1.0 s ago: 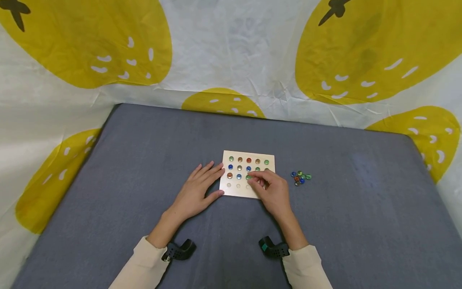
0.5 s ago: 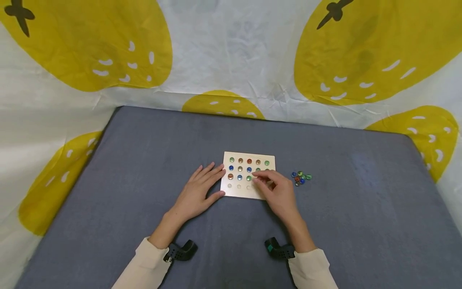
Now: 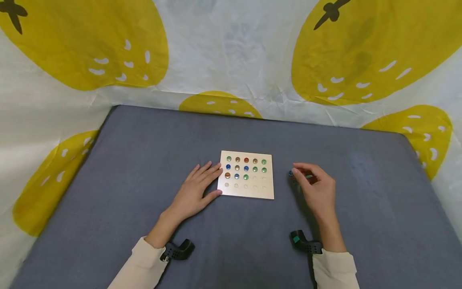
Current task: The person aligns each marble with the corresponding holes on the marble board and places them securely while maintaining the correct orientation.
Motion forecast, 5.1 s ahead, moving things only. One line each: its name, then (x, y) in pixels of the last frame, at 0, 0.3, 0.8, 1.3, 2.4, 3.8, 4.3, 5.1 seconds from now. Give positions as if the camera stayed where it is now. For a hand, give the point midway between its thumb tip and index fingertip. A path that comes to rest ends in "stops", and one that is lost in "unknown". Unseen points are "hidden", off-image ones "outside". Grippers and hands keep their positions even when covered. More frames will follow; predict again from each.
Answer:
right hand: (299, 169) (307, 173) (305, 181) (302, 185) (300, 185) (299, 188) (299, 188) (302, 184)

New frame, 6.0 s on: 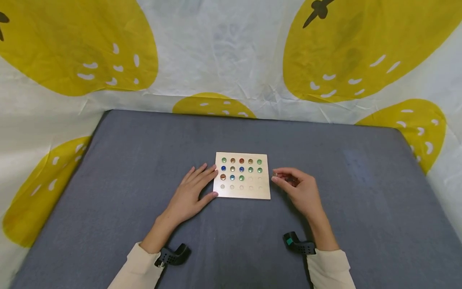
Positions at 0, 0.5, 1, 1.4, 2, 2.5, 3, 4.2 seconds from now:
pale amber glass marble: (275, 175) (261, 176) (255, 177) (253, 179) stops
right hand: (279, 177) (264, 177) (257, 178) (256, 181) (255, 180) (256, 180) (279, 172) (303, 179)

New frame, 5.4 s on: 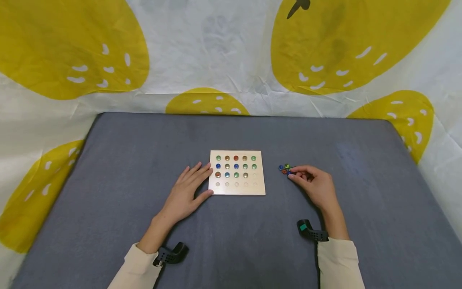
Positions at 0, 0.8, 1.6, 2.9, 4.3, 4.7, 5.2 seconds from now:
blue glass marble: (289, 173) (288, 177) (287, 178) (263, 172) (256, 175) stops
right hand: (296, 175) (294, 179) (293, 180) (267, 174) (260, 177) stops

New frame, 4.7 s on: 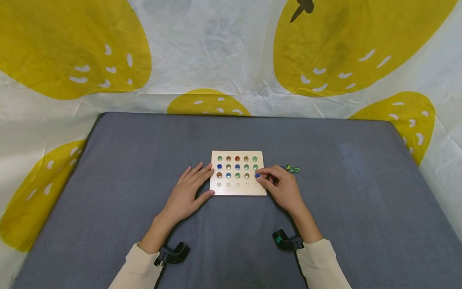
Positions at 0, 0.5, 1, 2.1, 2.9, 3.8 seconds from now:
right hand: (262, 177) (262, 177) (262, 176) (300, 166) (294, 176) (292, 181)

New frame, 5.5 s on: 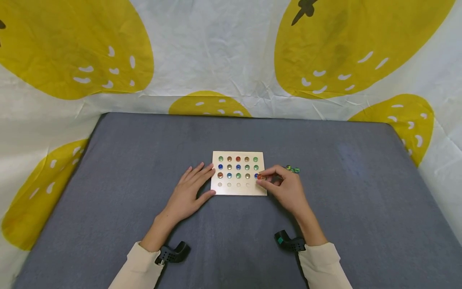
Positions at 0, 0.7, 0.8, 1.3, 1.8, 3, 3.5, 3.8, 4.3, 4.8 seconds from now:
red glass marble: (260, 177) (238, 180) (235, 180) (220, 183) stops
right hand: (263, 180) (241, 182) (238, 183) (223, 185) (222, 184) (221, 185) (222, 184) (225, 181) (251, 167) (277, 162)

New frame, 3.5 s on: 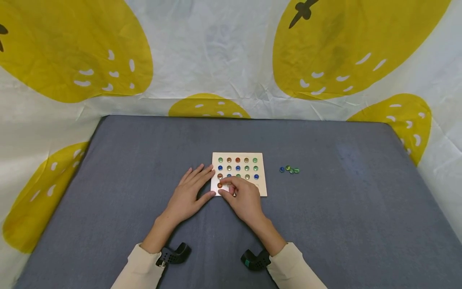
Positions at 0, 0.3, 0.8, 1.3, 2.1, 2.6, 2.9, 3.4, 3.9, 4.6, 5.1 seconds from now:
green glass marble: (292, 171) (292, 171) (292, 171) (292, 171) (292, 171) (292, 171) (291, 171) (290, 172) (290, 171) (283, 168) (269, 169)
right hand: (223, 188) (226, 185) (252, 170) (278, 164) (295, 165) (299, 170) (297, 171) (296, 173) (296, 172) (288, 169) (273, 170)

